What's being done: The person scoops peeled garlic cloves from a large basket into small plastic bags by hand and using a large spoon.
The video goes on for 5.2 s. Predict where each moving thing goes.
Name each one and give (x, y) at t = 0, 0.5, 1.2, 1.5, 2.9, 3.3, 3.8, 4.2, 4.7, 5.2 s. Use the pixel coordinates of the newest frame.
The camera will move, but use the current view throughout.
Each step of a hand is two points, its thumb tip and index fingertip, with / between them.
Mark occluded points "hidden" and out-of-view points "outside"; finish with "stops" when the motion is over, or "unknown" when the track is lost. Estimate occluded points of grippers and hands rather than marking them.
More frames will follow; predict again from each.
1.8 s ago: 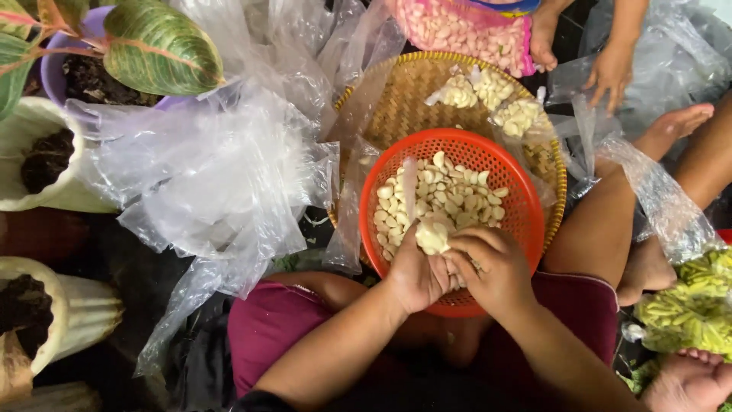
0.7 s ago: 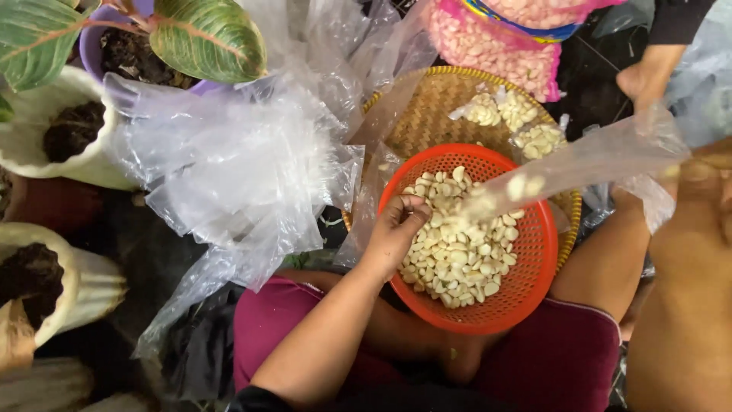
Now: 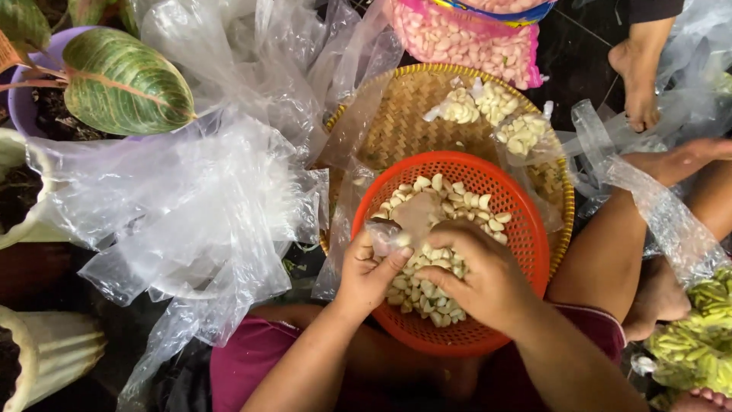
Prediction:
small clear garlic bag: (409, 221) (446, 229) (402, 293) (361, 231) (479, 300) (399, 253) (428, 271) (486, 309) (453, 340) (367, 222)
small clear garlic bag: (523, 134) (523, 134) (523, 134) (512, 131) (437, 348) (426, 338) (442, 356) (460, 377) (427, 286) (512, 251)
left hand: (413, 257)/(404, 251) (424, 279)/(396, 259) (416, 289)/(406, 222) (385, 240)/(403, 233) (456, 325)/(466, 316) (445, 302)/(443, 305) (460, 318)/(463, 312) (474, 340)/(481, 334) (415, 251)/(438, 270) (389, 248)/(406, 246)
right hand: (419, 270)/(426, 245) (475, 254)/(470, 255) (462, 298)/(447, 284) (528, 123)/(521, 116) (492, 232)/(488, 232) (514, 223)/(497, 214) (469, 232)/(462, 249) (505, 197)/(515, 227) (442, 315)/(439, 294) (564, 238)/(555, 241)

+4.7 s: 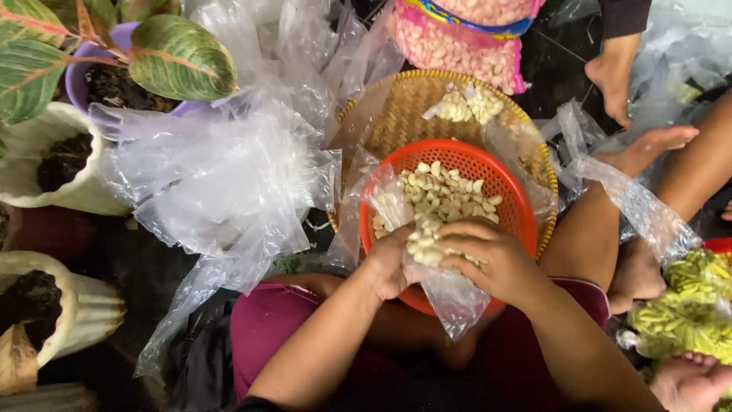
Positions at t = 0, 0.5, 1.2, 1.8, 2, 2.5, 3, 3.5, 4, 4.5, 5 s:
small clear garlic bag: (451, 295) (375, 188) (358, 180) (354, 176) (351, 171) (354, 176) (453, 237) (401, 218) (388, 211) (374, 189) (362, 188)
small clear garlic bag: (428, 240) (500, 190) (511, 182) (399, 226) (405, 229) (395, 215) (416, 262) (439, 315) (424, 307) (407, 284) (404, 271)
small clear garlic bag: (452, 109) (452, 109) (452, 109) (449, 103) (446, 113) (412, 116) (441, 313) (434, 274) (433, 251) (489, 211) (514, 185)
left hand: (417, 216)/(436, 235) (394, 208)/(409, 211) (381, 201)/(387, 193) (377, 200)/(384, 187) (377, 187)/(382, 175) (380, 190)/(376, 178) (444, 273)/(453, 259) (435, 239)/(445, 257) (429, 236)/(440, 249) (399, 217)/(407, 213) (393, 215)/(396, 202)
right hand: (441, 260)/(438, 241) (539, 178)/(533, 184) (587, 136)/(575, 141) (440, 118)/(436, 113) (446, 115)/(445, 104) (440, 118)/(439, 119) (505, 180)/(506, 181) (466, 283)/(463, 257) (453, 268)/(457, 252) (538, 197)/(539, 200) (602, 155)/(585, 167)

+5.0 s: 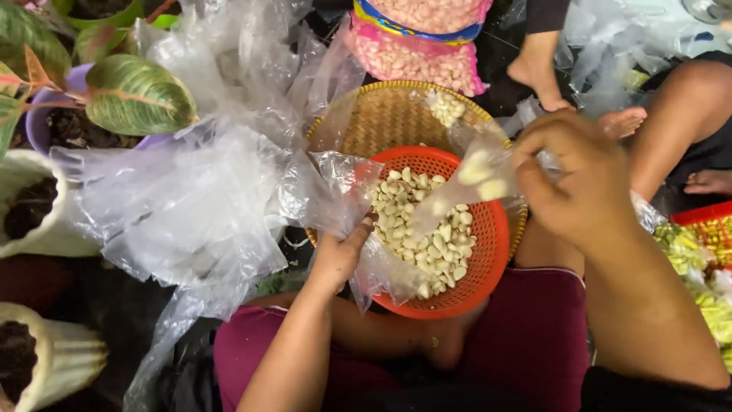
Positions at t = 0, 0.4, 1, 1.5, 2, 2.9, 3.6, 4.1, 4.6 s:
small clear garlic bag: (334, 197) (330, 228) (360, 222) (587, 149) hidden hidden hidden hidden hidden
small clear garlic bag: (383, 272) (383, 258) (382, 238) (588, 159) hidden hidden hidden hidden hidden
small clear garlic bag: (471, 177) (421, 193) (378, 223) (584, 153) hidden hidden hidden hidden hidden
small clear garlic bag: (446, 109) (446, 109) (446, 109) (446, 109) (442, 99) (417, 249) (417, 268) (416, 248) (463, 190)
left hand: (365, 219)/(369, 206) (394, 237)/(388, 228) (398, 235)/(380, 210) (386, 222)/(378, 199) (385, 209)/(381, 199) (427, 259)/(423, 227) (416, 247)/(435, 254) (394, 235)/(423, 258) (376, 228)/(385, 223)
right hand: (532, 140)/(523, 153) (485, 182)/(481, 183) (394, 253)/(394, 231) (606, 105)/(655, 103) (443, 108)/(450, 82) (415, 245)/(410, 221) (427, 282)/(424, 261) (440, 247)/(441, 243) (502, 161)/(499, 171)

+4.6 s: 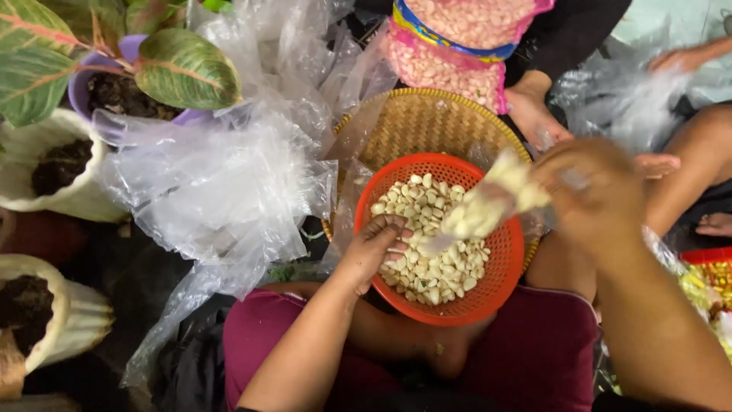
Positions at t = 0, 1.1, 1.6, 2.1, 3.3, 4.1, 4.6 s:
small clear garlic bag: (494, 197) (509, 180) hidden hidden hidden hidden hidden
red plastic basket of garlic: (439, 239) (439, 239) (439, 239) (439, 239) (439, 239) (469, 235) (451, 193)
narrow empty clear plastic bag: (347, 217) hidden (348, 203) (345, 191) (403, 279) (380, 237) (364, 216)
left hand: (398, 226)/(406, 223) (387, 224)/(381, 209) (361, 213)/(337, 205) (346, 208)/(334, 212) (414, 252)/(402, 242) (402, 237)/(395, 237) (375, 210)/(365, 209)
right hand: (536, 174)/(532, 183) (602, 140)/(612, 148) unknown

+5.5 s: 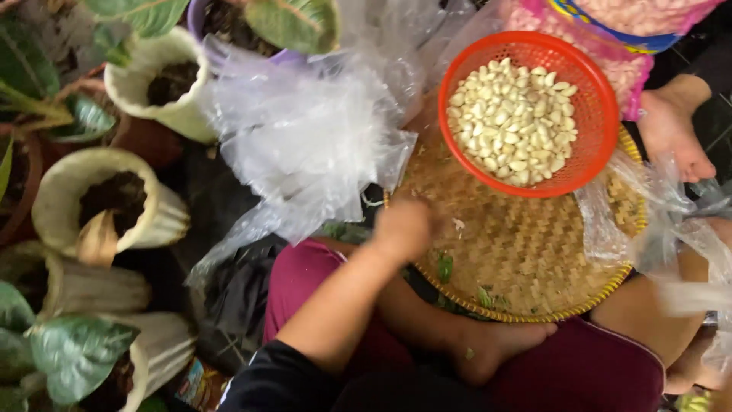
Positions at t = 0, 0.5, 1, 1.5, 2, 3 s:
pile of clear plastic bags: (309, 137) (309, 137) (309, 137) (313, 99) (321, 131) (370, 61)
metal colander: hidden (311, 162) (328, 156) (292, 137) (307, 172) (302, 169)
left hand: (433, 225)/(423, 222) (344, 163)/(317, 141) (259, 138)/(250, 124) (211, 147)/(182, 136) (251, 180)/(236, 155) (253, 162)/(250, 161)
right hand: (549, 255)/(553, 247) (452, 232)/(445, 216) (344, 200)/(346, 191) (341, 157)/(347, 155) (313, 215)/(314, 200) (377, 97)/(381, 81)

